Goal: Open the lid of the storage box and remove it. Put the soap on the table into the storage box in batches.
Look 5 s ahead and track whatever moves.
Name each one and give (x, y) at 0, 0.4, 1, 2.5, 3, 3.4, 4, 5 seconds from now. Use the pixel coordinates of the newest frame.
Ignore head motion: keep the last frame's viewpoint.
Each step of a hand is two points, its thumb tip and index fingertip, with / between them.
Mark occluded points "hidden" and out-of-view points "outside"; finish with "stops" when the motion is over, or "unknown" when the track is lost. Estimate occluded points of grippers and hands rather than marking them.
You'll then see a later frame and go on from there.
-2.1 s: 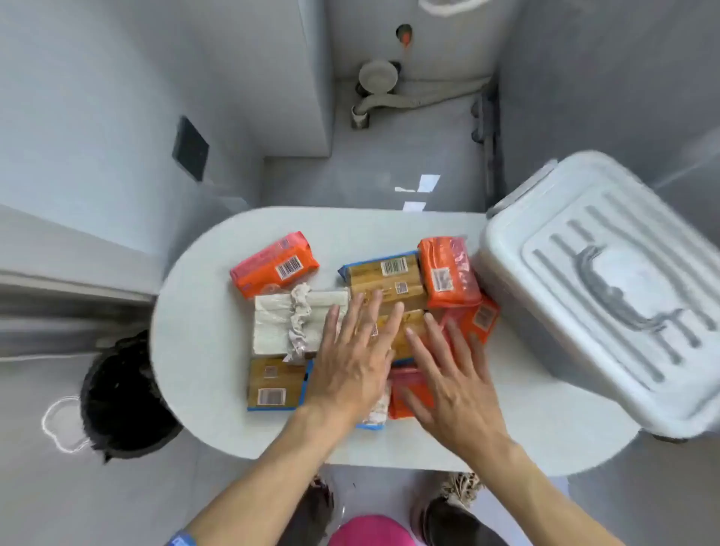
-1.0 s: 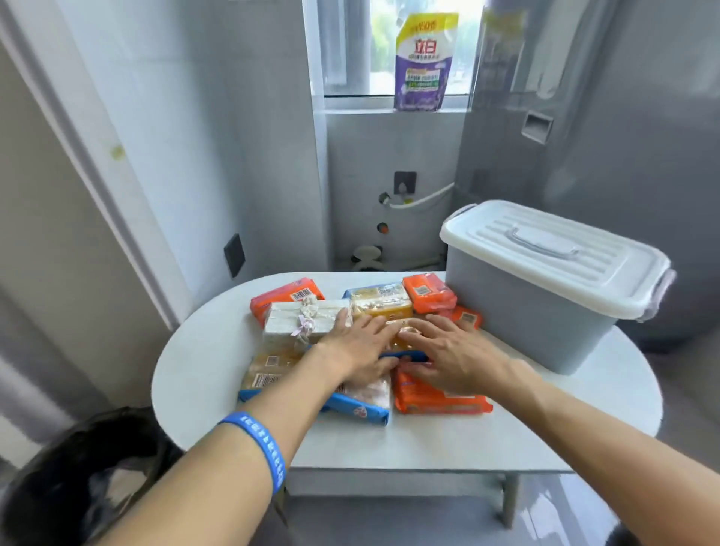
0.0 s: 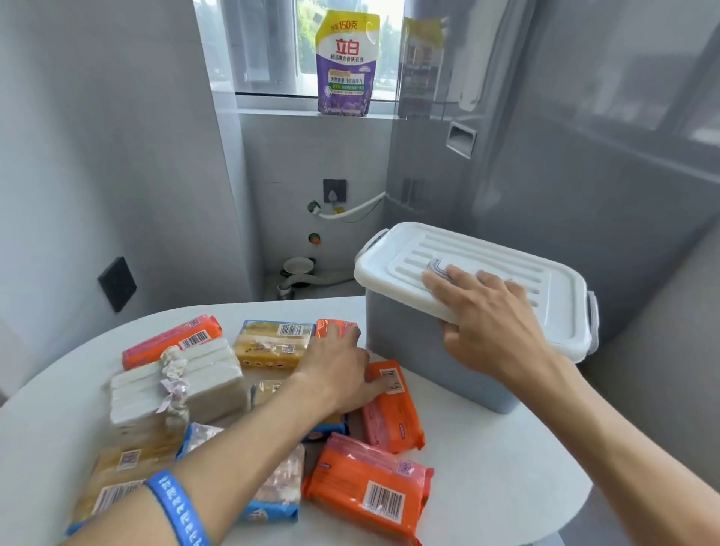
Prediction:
white box lid with handle: (475, 284) (475, 284) (475, 284) (459, 268) (568, 223) (602, 309) (471, 352) (467, 381)
blue plastic storage box: (444, 349) (444, 349) (444, 349) (444, 349) (456, 313) (382, 183) (356, 223) (500, 313)
left hand: (386, 371)/(361, 361) (374, 242)/(362, 271) (437, 260)/(441, 258) (385, 266)/(355, 234) (433, 319)/(442, 313) (366, 221)/(379, 212) (351, 250)/(360, 239) (425, 265)/(408, 247)
right hand: (448, 323)/(427, 274) (443, 323)/(425, 276) (451, 326)/(426, 296) (448, 299)/(468, 267) (586, 238)/(593, 219) (571, 334)/(601, 307) (476, 373)/(487, 346) (599, 306)/(607, 275)

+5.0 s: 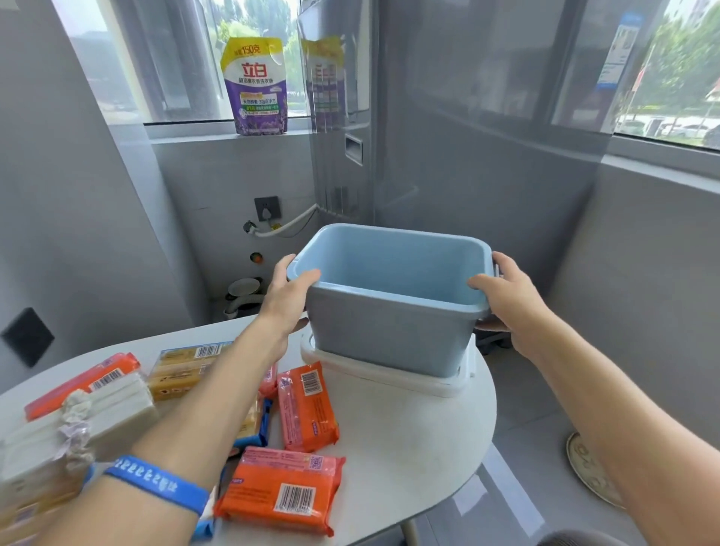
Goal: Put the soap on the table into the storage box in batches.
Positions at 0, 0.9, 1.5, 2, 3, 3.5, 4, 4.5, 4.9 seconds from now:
orange wrapped soap bar: (281, 487) (278, 496) (296, 369) (419, 218) (425, 312) hidden hidden hidden (432, 300)
orange wrapped soap bar: (306, 406) (306, 406) (306, 406) (306, 406) (306, 406) (306, 406) (301, 397) (339, 273) (409, 270)
yellow soap in blue wrapper: (252, 422) (227, 431) (151, 329) (313, 210) (351, 299) hidden hidden hidden hidden
yellow soap in blue wrapper: (189, 369) (189, 369) (189, 369) (189, 369) (189, 369) (189, 369) (203, 366) (206, 278) (348, 253)
left hand: (317, 269)/(305, 254) (253, 408)/(258, 392) (152, 294)/(194, 293) (334, 198)/(340, 206) (335, 306)/(335, 301) (229, 343)/(244, 324) (218, 387)/(210, 344) (213, 255)/(236, 258) (367, 235)/(348, 225)
right hand: (469, 281)/(478, 253) (266, 476)/(283, 437) (299, 356)/(281, 370) (401, 192)/(399, 199) (434, 304)/(433, 302) (274, 341)/(272, 328) (283, 406)/(303, 368) (322, 251)/(303, 255) (395, 249)/(408, 233)

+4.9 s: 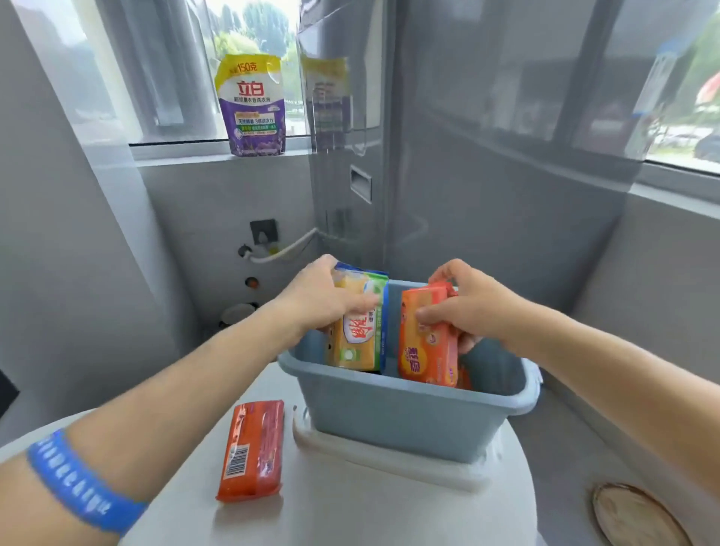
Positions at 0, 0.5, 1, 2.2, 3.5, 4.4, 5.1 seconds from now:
orange wrapped soap bar: (429, 335) (407, 366) (391, 384) hidden hidden hidden hidden
orange wrapped soap bar: (252, 449) (252, 449) (252, 449) (216, 466) (440, 367) (423, 382) (423, 382)
orange wrapped soap bar: (26, 485) (26, 485) (26, 485) (26, 485) (26, 485) (26, 485) (2, 480)
yellow soap in blue wrapper: (358, 320) (351, 350) (341, 368) (322, 369) stops
pale soap in blue wrapper: outside outside outside outside (382, 360) (383, 372) (383, 372)
left hand: (380, 299)/(356, 282) (346, 354)/(363, 331) (312, 390)/(346, 368) outside (390, 356)/(385, 336) (18, 484)/(41, 453) (29, 461)/outside
right hand: (414, 315)/(427, 293) (418, 356)/(392, 344) (400, 415)/(382, 398) (205, 507)/(229, 451) (431, 356)/(430, 332) outside outside

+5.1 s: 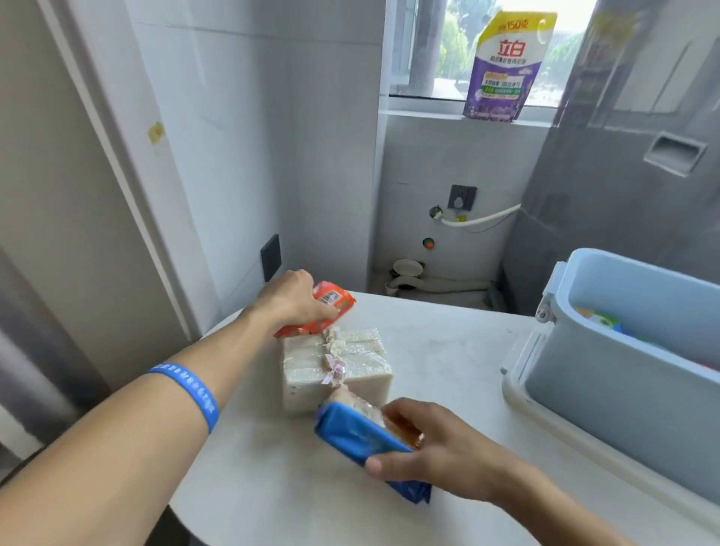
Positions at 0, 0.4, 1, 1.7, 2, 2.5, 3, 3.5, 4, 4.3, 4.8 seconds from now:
blue plastic storage box: (636, 366) (636, 366) (636, 366) (636, 366) (636, 366) (636, 366) (636, 366) (636, 366) (636, 366) (663, 383) (673, 346)
orange wrapped soap bar: (318, 308) (424, 253) (618, 311) (615, 326) (614, 330) (602, 317) stops
yellow soap in blue wrapper: (371, 445) (566, 334) outside outside outside outside stops
white tied soap bundle: (335, 369) (335, 369) (335, 369) (335, 369) (335, 369) (335, 369) (340, 392) outside (704, 344) (479, 319) (479, 319)
left hand: (334, 304)/(311, 305) (455, 225)/(469, 253) (653, 290)/(641, 261) (617, 337)/(580, 331) (625, 316)/(604, 327) (384, 308)/(382, 293) (328, 288)/(334, 307) (520, 270)/(533, 271) (637, 326)/(613, 351) (578, 332)/(573, 316) (555, 327)/(546, 289)
right hand: (371, 458)/(379, 437) (602, 318)/(513, 329) outside outside outside (400, 400)/(396, 346) (332, 415)/(348, 342) (719, 244)/outside (659, 329)/outside outside outside

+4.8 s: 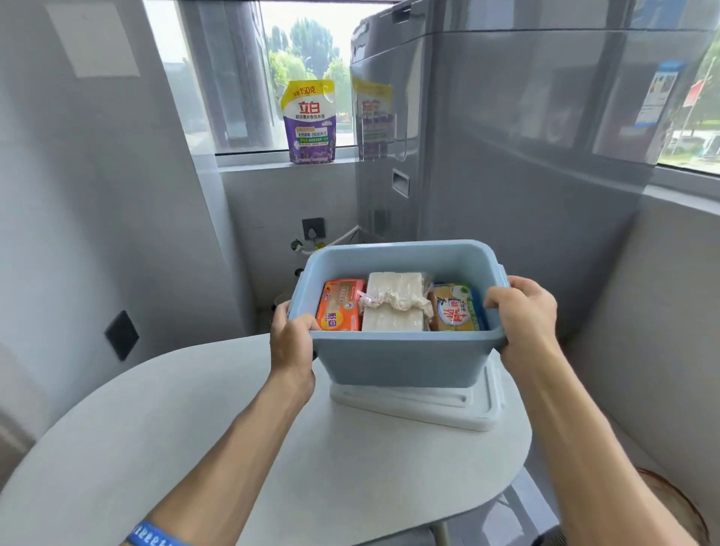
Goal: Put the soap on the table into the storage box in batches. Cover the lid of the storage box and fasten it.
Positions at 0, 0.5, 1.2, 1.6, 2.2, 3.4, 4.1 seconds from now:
white box lid with handle: (416, 396) (416, 396) (421, 376) (466, 356) (277, 332) stops
blue plastic storage box: (399, 315) (286, 359) (276, 360) (278, 359) (284, 391) stops
left hand: (308, 330)/(304, 304) (183, 380)/(189, 370) (337, 380)/(311, 371) (341, 375)/(317, 369) (176, 348)/(182, 346) (185, 366)/(192, 366) (182, 364)/(178, 339)
right hand: (478, 307)/(478, 285) (358, 325)/(358, 319) (392, 419)/(405, 381) (429, 376)/(451, 348) (280, 382)/(271, 334) (365, 324)/(368, 330) (366, 324)/(374, 331)

